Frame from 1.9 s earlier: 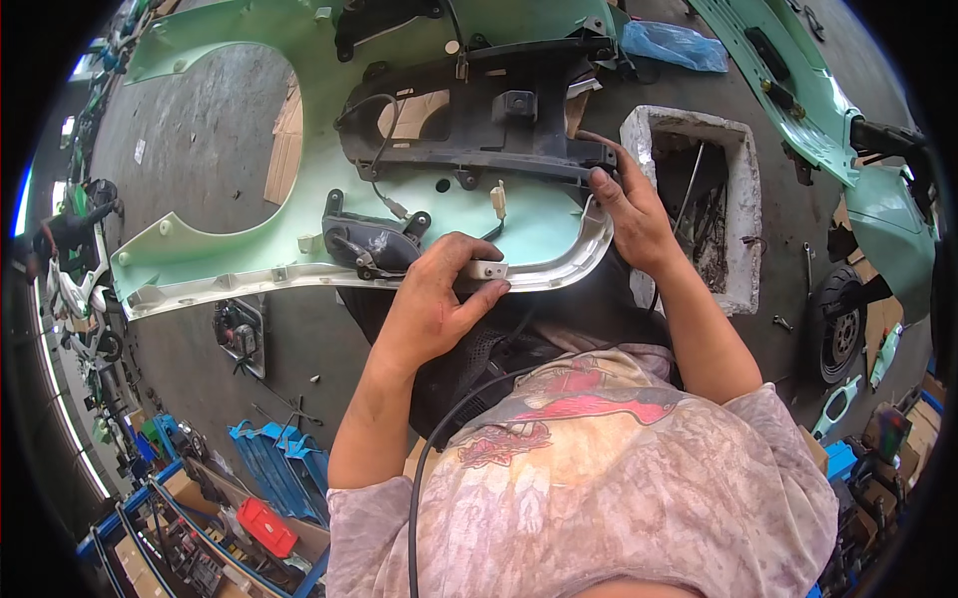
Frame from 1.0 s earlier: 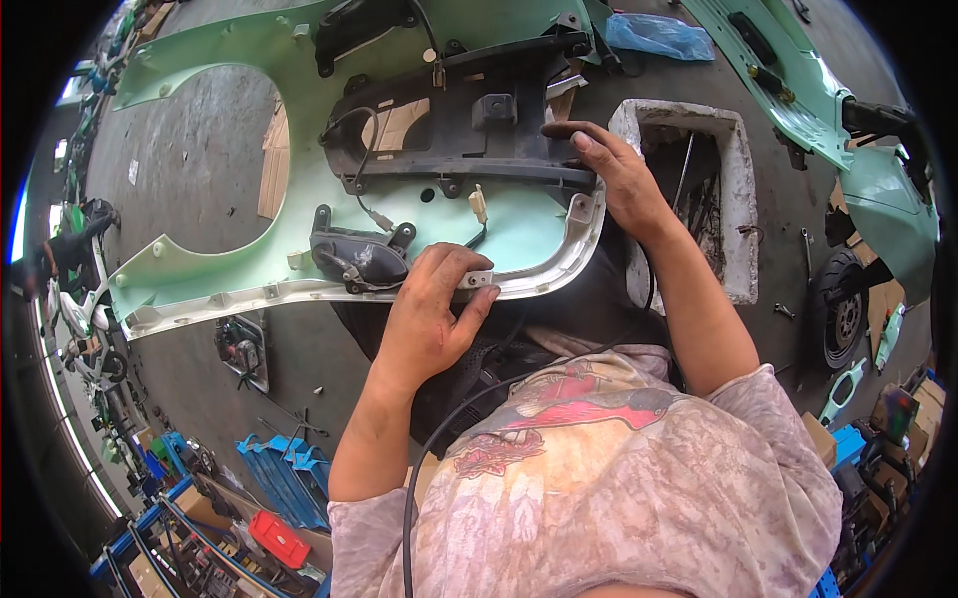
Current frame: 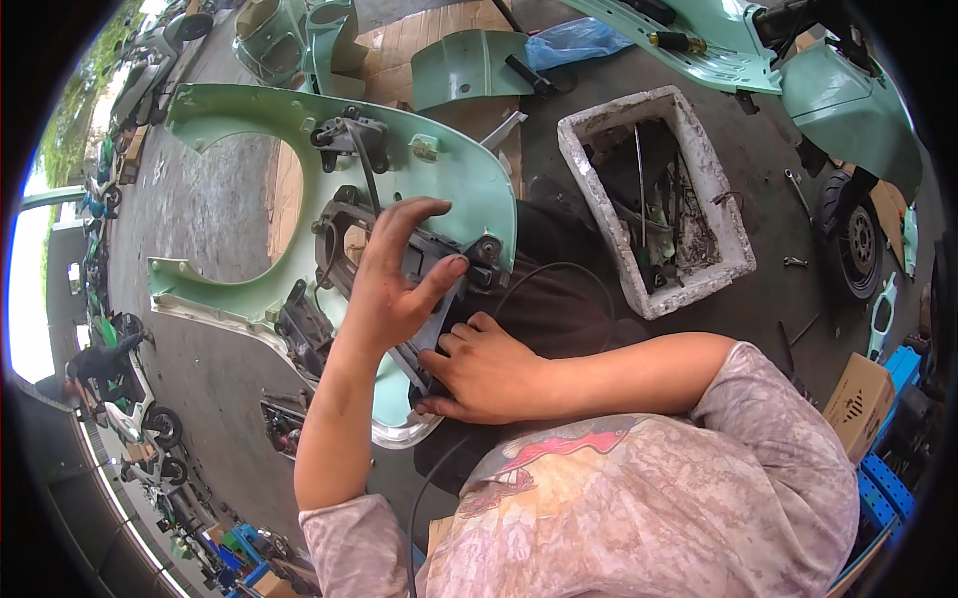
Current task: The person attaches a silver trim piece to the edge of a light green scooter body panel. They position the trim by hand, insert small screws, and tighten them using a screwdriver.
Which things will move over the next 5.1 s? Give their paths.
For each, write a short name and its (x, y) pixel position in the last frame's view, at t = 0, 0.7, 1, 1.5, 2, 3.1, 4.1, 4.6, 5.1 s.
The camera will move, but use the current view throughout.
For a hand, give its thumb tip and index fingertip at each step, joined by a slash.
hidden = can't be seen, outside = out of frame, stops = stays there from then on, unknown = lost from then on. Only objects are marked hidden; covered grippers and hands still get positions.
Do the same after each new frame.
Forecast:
light green scooter body panel: (341, 247) (351, 237) (354, 228) (324, 281) (305, 300) (297, 266) (299, 267) (295, 267) (291, 272)
long green-handled screwdriver: (642, 202) (644, 204) (646, 199) (693, 160) (542, 152) (597, 359) (592, 364) (564, 377) (567, 375)
left hand: (465, 262)/(441, 210) (505, 313)/(475, 274) (505, 279)/(471, 255) (486, 243)/(454, 201) (421, 375)/(392, 309) (464, 311)/(418, 266) stops
right hand: (430, 405)/(437, 362) (650, 248)/(668, 244) (640, 259)/(653, 243) (694, 228)/(699, 210) (665, 285)/(651, 175) (736, 441)/(713, 382) (738, 440)/(696, 395) (705, 431)/(650, 397) (671, 431)/(625, 392)

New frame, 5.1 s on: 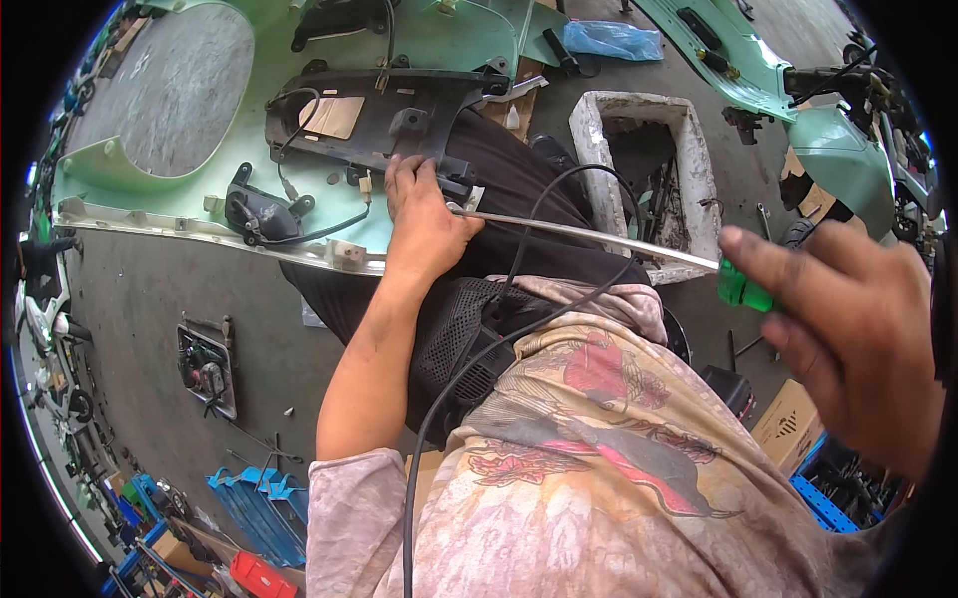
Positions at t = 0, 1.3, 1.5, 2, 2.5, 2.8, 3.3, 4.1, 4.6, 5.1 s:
light green scooter body panel: (287, 123) (297, 114) (301, 118) (285, 117) (319, 109) (362, 78) (425, 9) (411, 46) (375, 66) (383, 73)
long green-handled screwdriver: (651, 248) (651, 195) (642, 208) (636, 144) (670, 195) (646, 169) stops
left hand: (469, 215)/(430, 161) (469, 209)/(429, 156) (468, 210)/(428, 157) (472, 210)/(438, 156) (465, 222)/(437, 162) (450, 215)/(418, 147) (395, 133)/(368, 87) (429, 211)/(394, 133) (385, 285)/(385, 238) (350, 273)/(350, 253)
right hand: (761, 303)/(737, 245) (760, 273)/(748, 198) (763, 306)/(754, 231) (821, 212)/(812, 136) (693, 250)/(701, 243) (637, 198)/(646, 171) (437, 112)/(403, 81) (541, 5)/(551, 8) (536, 94)/(530, 71) (522, 242)/(549, 178)

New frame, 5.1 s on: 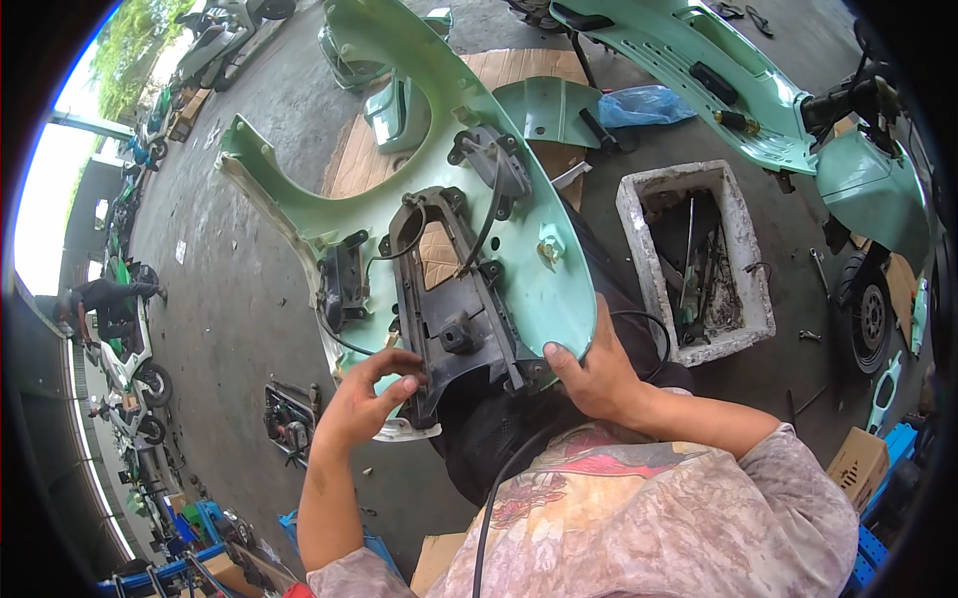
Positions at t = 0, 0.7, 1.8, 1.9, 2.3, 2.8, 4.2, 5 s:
light green scooter body panel: (427, 217) (409, 227) (381, 222) (383, 224) (368, 232) (400, 226) (382, 260) (390, 255)
long green-handled screwdriver: (687, 262) (687, 262) (687, 262) (687, 262) (687, 262) (687, 262) (682, 302) (697, 335)
curved silver trim piece: (569, 176) (569, 176) (489, 192) (494, 179) (506, 203) (533, 183) hidden hidden
left hand: (416, 377)/(418, 357) (480, 232)/(437, 236) (507, 248)/(459, 252) (507, 239)/(457, 244) (504, 237)/(446, 236) (482, 237)/(433, 229) (552, 303)/(527, 268) (554, 289)/(534, 267)
right hand: (549, 349)/(573, 290) (568, 345)/(557, 290) (513, 211)/(512, 204) (518, 201)/(519, 194) (531, 223)/(531, 214) (661, 220)/(665, 217) (824, 372)/(818, 296) (814, 402)/(803, 344)

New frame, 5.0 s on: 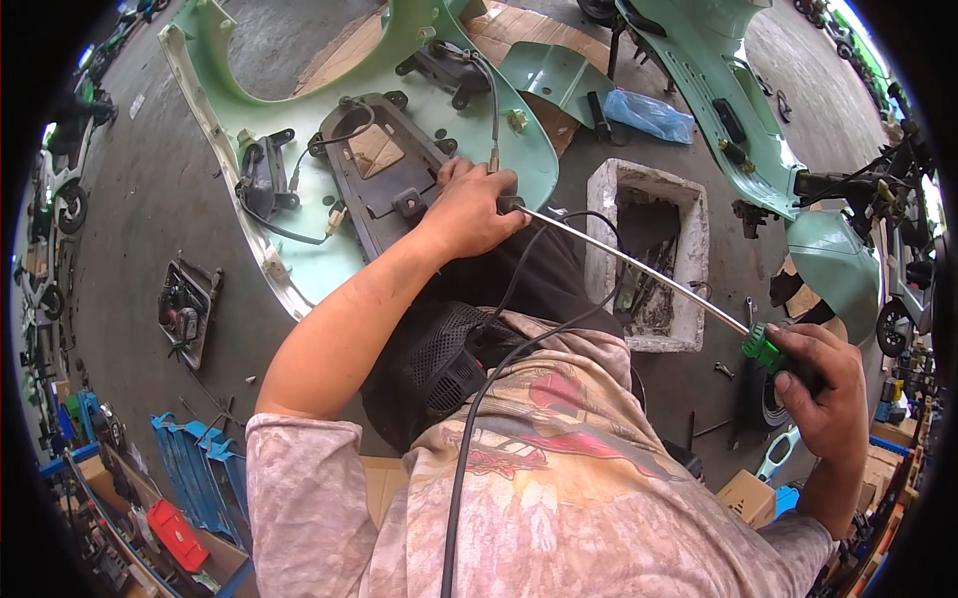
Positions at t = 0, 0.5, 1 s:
long green-handled screwdriver: (681, 290) (662, 264) (673, 255)
right hand: (780, 385)/(775, 330) (800, 364)/(789, 293) (779, 330)/(778, 268)

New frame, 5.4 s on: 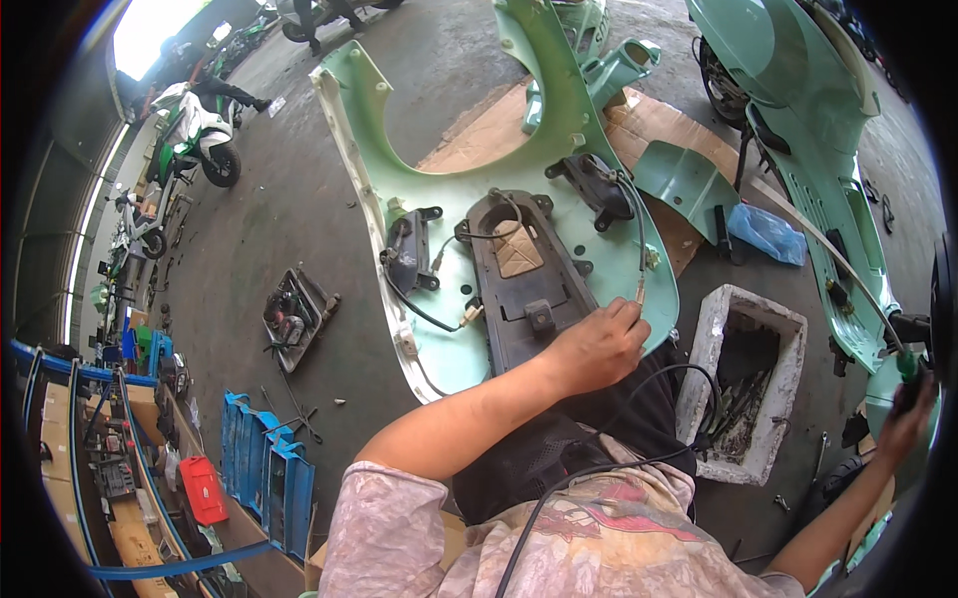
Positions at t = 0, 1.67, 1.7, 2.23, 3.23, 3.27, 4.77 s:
light green scooter body panel: (509, 221) (512, 217) (512, 215) (502, 217) (535, 238) (536, 238) (527, 233)
long green-handled screwdriver: (856, 284) (729, 385) stops
curved silver trim piece: hidden (657, 244) (657, 244) (630, 263) (721, 157) (720, 158) (544, 297)
left hand: (630, 350)/(629, 332) (556, 294)/(554, 304) (555, 293)/(552, 303) (593, 318)/(584, 323) (562, 427)/(555, 422) (561, 427)/(554, 422) (460, 294)/(487, 303)
right hand: (911, 389)/(905, 379) (704, 341)/(708, 337) (687, 329)/(691, 326) (634, 315)/(638, 312) (694, 329)/(708, 315) (692, 329)/(709, 314) (685, 173)/(671, 141)

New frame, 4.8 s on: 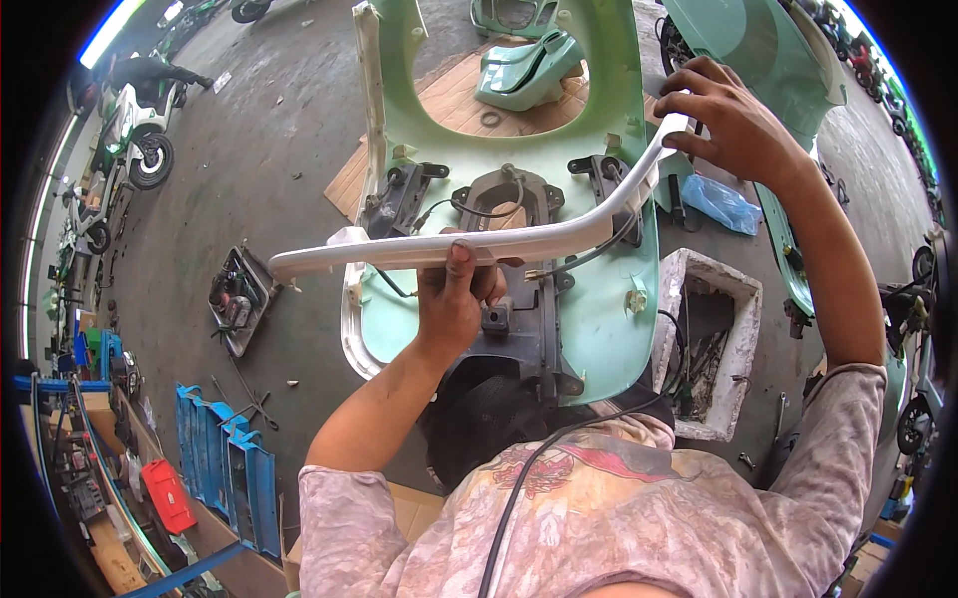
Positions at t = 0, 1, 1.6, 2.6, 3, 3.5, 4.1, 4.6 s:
light green scooter body panel: (506, 187) (506, 187) (506, 187) (506, 187) (506, 187) (506, 187) (506, 197) (510, 207)
curved silver trim piece: (561, 239) (550, 266) (478, 263) (640, 250) (618, 261) (686, 185) (715, 237) (690, 250)
left hand: (458, 242)/(480, 253) (465, 249)/(490, 270) (482, 247)/(503, 261) (546, 351)/(577, 328) (571, 351)/(576, 322) (582, 361)/(594, 325) (572, 337)/(572, 312) (576, 347)/(579, 319)
right hand: (674, 140)/(664, 109) (518, 252)/(537, 255) (534, 265)/(536, 239) (635, 170)/(621, 161) (609, 188)/(598, 156) (605, 318)/(607, 261) (669, 306)/(664, 262) (653, 288)/(656, 244)

